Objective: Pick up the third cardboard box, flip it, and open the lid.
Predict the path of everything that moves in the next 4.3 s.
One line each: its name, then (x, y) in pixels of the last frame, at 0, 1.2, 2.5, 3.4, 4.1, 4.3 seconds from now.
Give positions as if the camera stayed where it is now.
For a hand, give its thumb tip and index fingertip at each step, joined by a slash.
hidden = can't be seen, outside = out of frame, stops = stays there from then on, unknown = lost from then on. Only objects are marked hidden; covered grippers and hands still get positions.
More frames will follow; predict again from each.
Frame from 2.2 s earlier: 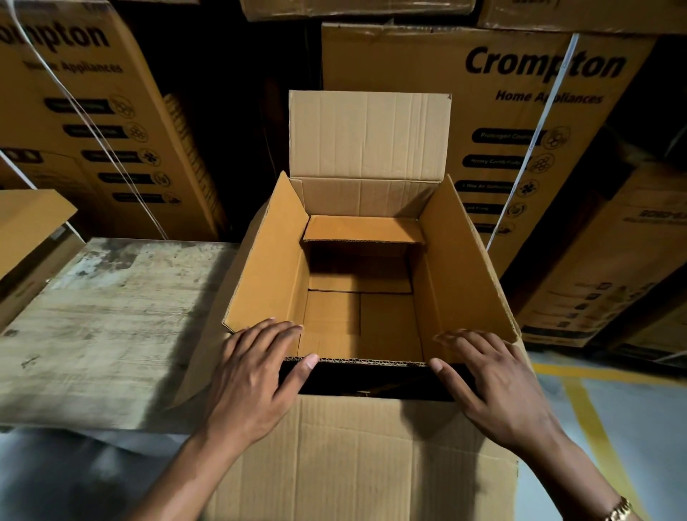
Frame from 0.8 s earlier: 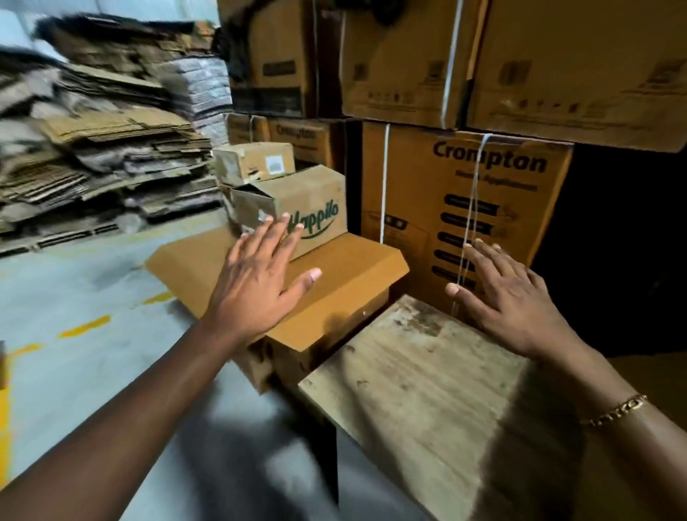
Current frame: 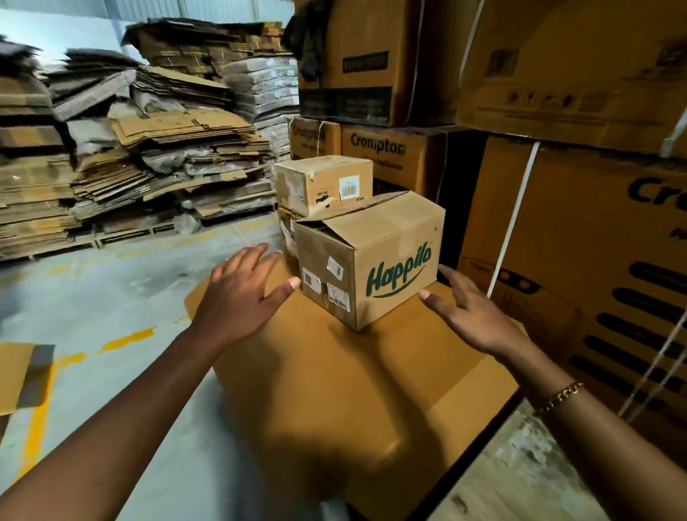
Happilo cardboard box: (370, 256) (361, 261) (347, 285) (402, 267) hidden hidden
left hand: (294, 280)/(280, 254) (325, 232)/(324, 230) (273, 219)/(278, 220) (311, 206)/(314, 199) outside unknown
right hand: (422, 290)/(440, 259) (380, 234)/(394, 252) (436, 249)/(460, 235) (500, 260)/(531, 258) unknown

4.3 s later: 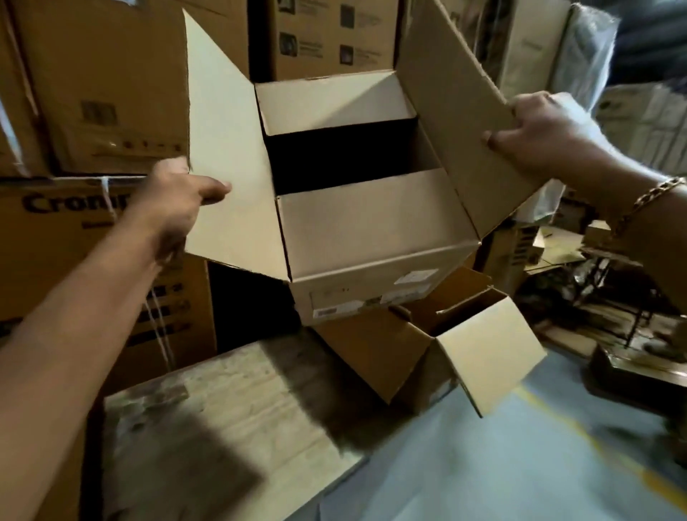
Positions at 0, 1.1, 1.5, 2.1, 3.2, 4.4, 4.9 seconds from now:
Happilo cardboard box: (360, 193) hidden hidden hidden (446, 239) (436, 265) (438, 276)

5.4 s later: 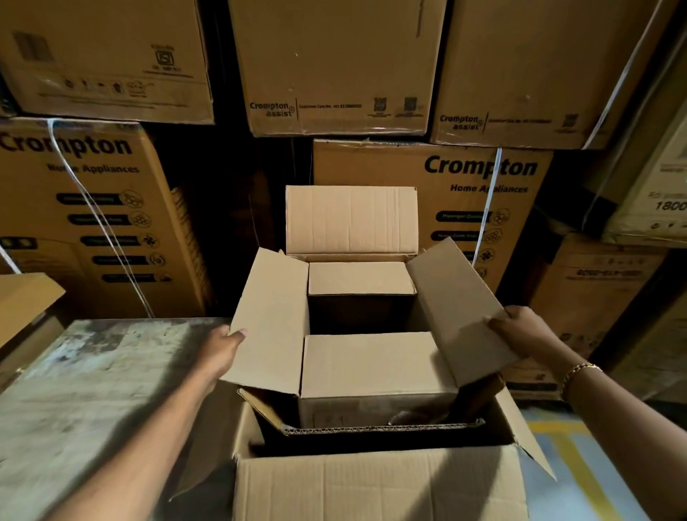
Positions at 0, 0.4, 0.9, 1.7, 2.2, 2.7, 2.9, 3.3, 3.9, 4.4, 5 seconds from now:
Happilo cardboard box: (367, 344) (370, 342) (368, 337) (375, 335) (375, 368) (375, 349) (369, 351) (368, 339) (355, 311) (357, 315) (366, 328)
left hand: (244, 334)/(248, 337) (243, 328)/(225, 319) (318, 333)/(312, 314) (301, 290)/(315, 343) (352, 439)/(328, 389) (349, 385)/(320, 357) (328, 342)/(309, 311) (324, 301)/(303, 278) (344, 260)/(337, 229) (339, 270)/(333, 236) (328, 291)/(315, 259)
right hand: (485, 319)/(495, 324) (478, 329)/(486, 296) (394, 325)/(408, 323) (422, 324)/(433, 337) (422, 460)/(424, 391) (392, 375)/(401, 352) (372, 337)/(383, 316) (357, 321)/(373, 302) (373, 259)/(381, 228) (369, 258)/(378, 236) (398, 286)/(407, 259)

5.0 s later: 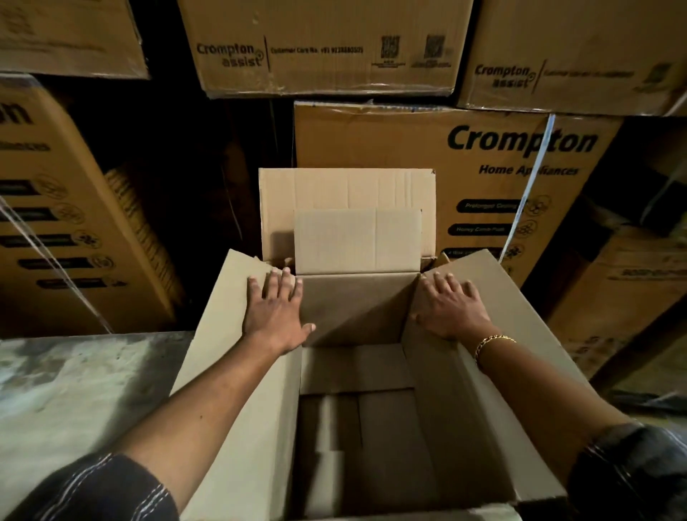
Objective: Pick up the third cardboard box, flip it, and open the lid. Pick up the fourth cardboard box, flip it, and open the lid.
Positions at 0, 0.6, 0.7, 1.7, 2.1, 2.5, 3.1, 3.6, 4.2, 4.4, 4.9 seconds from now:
Happilo cardboard box: (370, 376) (378, 425) (383, 433) (308, 350) stops
left hand: (318, 320)/(299, 274) (310, 450)/(274, 386) (308, 474)/(272, 406) outside unknown
right hand: (412, 311)/(424, 272) (465, 431)/(479, 367) (473, 452)/(485, 384) outside outside outside unknown

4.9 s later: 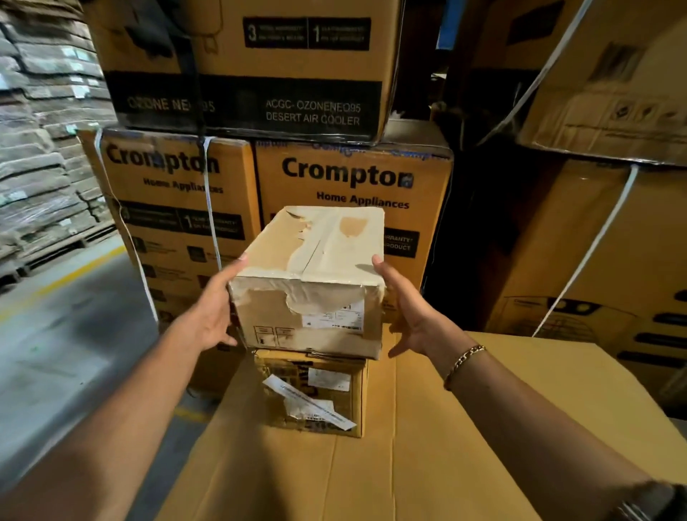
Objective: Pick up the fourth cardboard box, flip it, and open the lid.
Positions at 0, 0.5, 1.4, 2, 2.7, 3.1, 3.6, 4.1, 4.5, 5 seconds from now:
small pale cardboard box with torn tape: (313, 279) (347, 264) outside outside outside outside outside outside outside outside
left hand: (245, 257)/(256, 279) (277, 253)/(294, 266) outside outside outside outside outside outside outside outside
right hand: (369, 257)/(379, 282) (418, 260)/(399, 290) outside outside outside outside outside outside outside outside

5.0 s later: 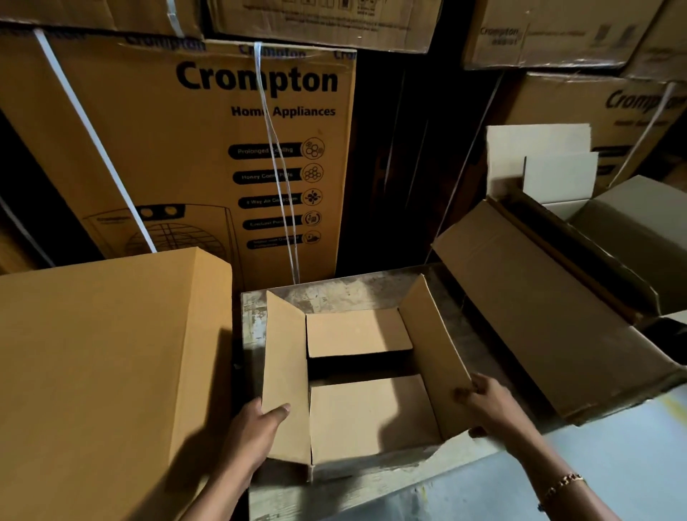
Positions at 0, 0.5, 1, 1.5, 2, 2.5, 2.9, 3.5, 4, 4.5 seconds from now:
small pale cardboard box with torn tape: (363, 381) (380, 332) (620, 139) outside outside outside (671, 255) (648, 265) (636, 268) (641, 267)
left hand: (291, 404)/(284, 407) (296, 337)/(295, 332) (473, 151)/(455, 142) outside outside/(684, 164) (652, 214)/(646, 209) (634, 248)/(613, 243) (608, 281)/(595, 258) (622, 272)/(592, 256) (629, 271)/(596, 255)
right hand: (459, 396)/(461, 377) (482, 349)/(475, 340) outside outside outside outside outside (683, 251)/(666, 228) (639, 268)/(632, 271) (642, 265)/(629, 267)

